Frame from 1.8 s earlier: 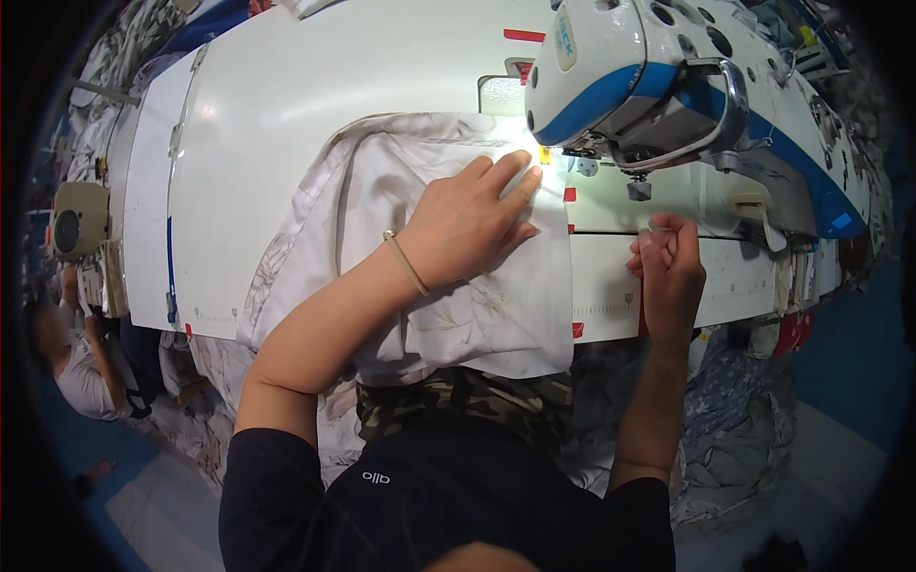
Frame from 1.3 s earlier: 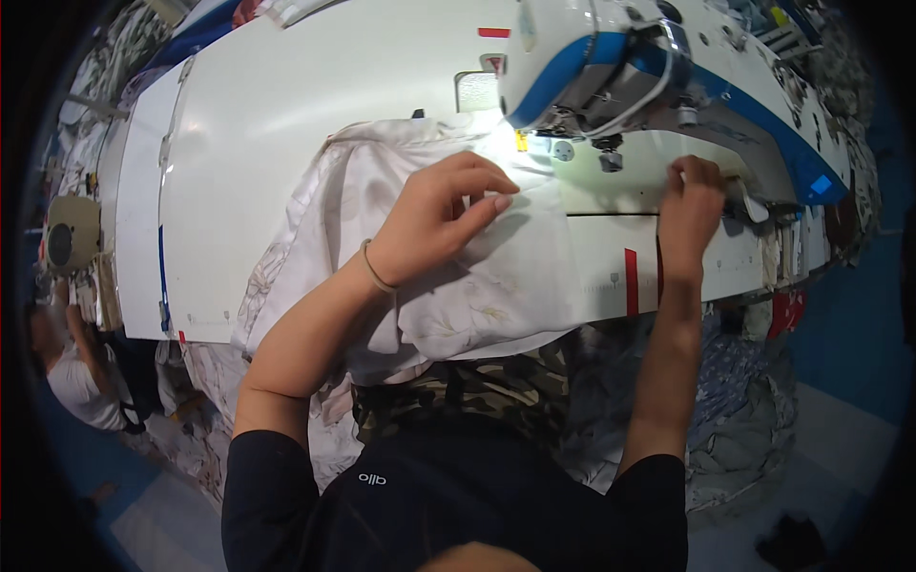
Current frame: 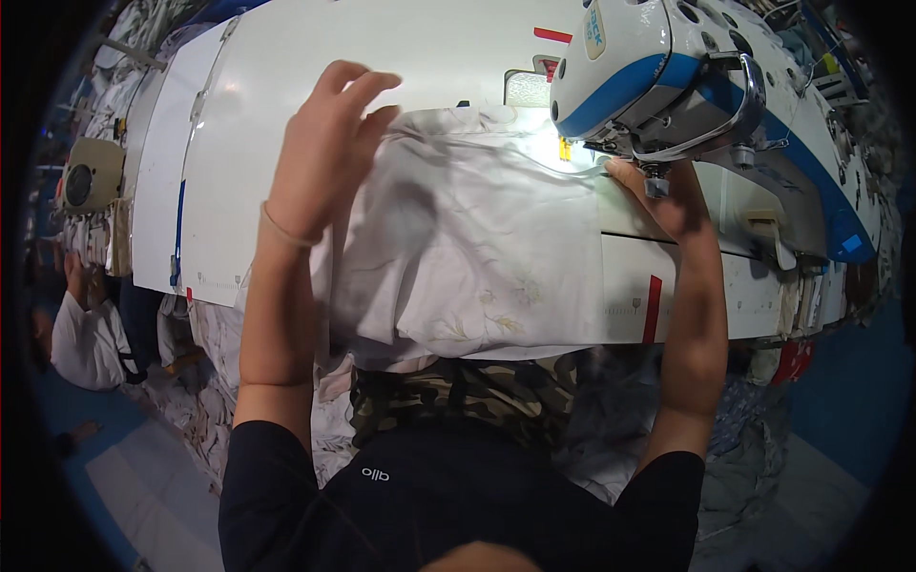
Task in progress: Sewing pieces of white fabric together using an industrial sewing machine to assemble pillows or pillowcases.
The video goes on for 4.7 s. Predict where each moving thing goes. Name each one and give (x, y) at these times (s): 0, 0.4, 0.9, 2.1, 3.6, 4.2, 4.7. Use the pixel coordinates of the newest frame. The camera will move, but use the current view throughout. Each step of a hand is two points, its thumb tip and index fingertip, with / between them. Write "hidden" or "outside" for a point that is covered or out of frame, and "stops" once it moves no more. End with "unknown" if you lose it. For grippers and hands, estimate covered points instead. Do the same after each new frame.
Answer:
white floral-print fabric: (458, 240) (440, 254) (442, 250) (443, 255) (431, 257) (423, 251) (353, 335)
left hand: (386, 107)/(390, 85) (519, 228)/(541, 179) (521, 234)/(546, 179) (531, 246)/(550, 179) (536, 232)/(552, 172) (269, 279)/(257, 276) (179, 92)/(168, 95)
right hand: (617, 178)/(628, 162) (624, 187)/(628, 166) (673, 172)/(669, 151) (679, 163)/(686, 156) (643, 168)/(654, 147) (450, 351)/(446, 329) (519, 473)/(527, 435)

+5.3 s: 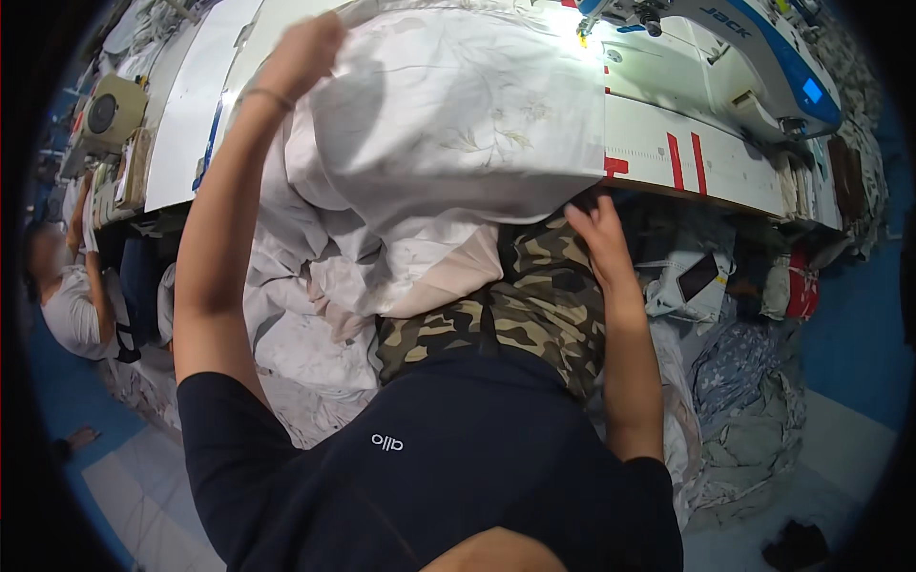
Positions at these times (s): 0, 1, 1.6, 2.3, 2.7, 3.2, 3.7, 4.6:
white floral-print fabric: (437, 143) (442, 160) (444, 169) (455, 140) (465, 104) (478, 80) (468, 84) (335, 136)
left hand: (342, 46)/(337, 38) (303, 104)/(298, 104) (551, 296)/(571, 286) (374, 133)/(371, 121) (404, 76)/(404, 67) (413, 22)/(411, 16) outside (261, 13)/(263, 13)
right hand: (577, 204)/(584, 188) (550, 301)/(545, 294) (549, 319)/(558, 324) (583, 280)/(580, 278) (595, 261)/(594, 256) (604, 180)/(600, 170) (599, 115)/(596, 106) (527, 85)/(466, 80)

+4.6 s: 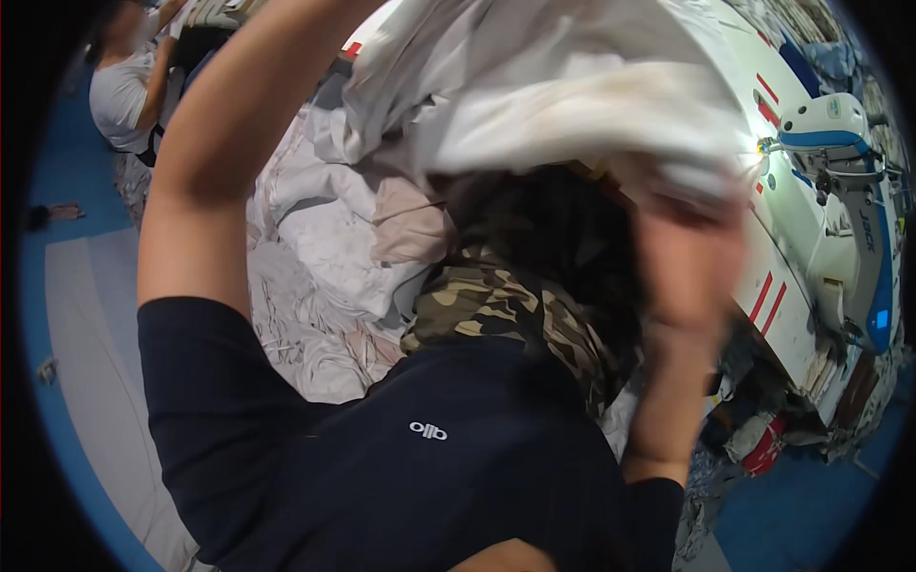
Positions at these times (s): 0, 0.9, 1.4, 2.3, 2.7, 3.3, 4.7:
white floral-print fabric: (537, 86) (586, 140) (610, 177) (601, 174) (609, 185) (637, 122) (622, 130)
left hand: outside (533, 65)/(528, 56) (508, 6)/(505, 1) (611, 347)/(629, 350) (608, 356)/(623, 359) (623, 105)/(627, 96) (656, 4)/outside
right hand: (737, 188)/(689, 136) (619, 269)/(624, 250) (626, 346)/(624, 314) (585, 370)/(594, 353) (648, 338)/(650, 326) (651, 349)/(654, 335) (753, 196)/(752, 180)

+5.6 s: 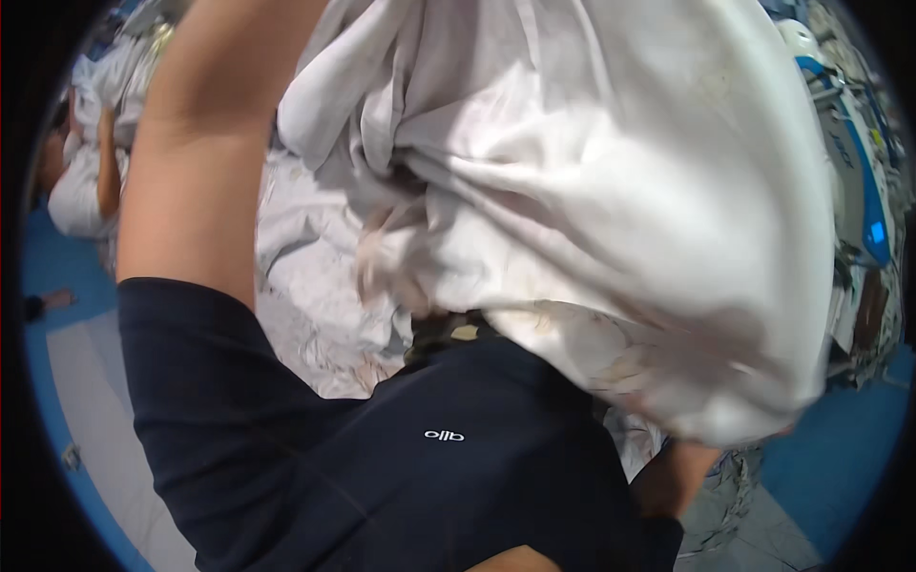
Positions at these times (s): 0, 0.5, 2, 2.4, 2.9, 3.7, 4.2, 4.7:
white floral-print fabric: (572, 186) (544, 114) (560, 158) (573, 158) (560, 163) (598, 103) (617, 98) (600, 91)
left hand: outside outside (587, 313)/(579, 305) (575, 367)/(584, 359) (598, 364)/(602, 360) (575, 69)/(579, 62) (591, 15)/(600, 7) outside
right hand: (755, 408)/(748, 318) (655, 267)/(673, 248) (595, 341)/(595, 337) (600, 353)/(597, 346) (649, 331)/(654, 316) (661, 314)/(658, 306) (694, 242)/(693, 230) (709, 176)/(708, 168)

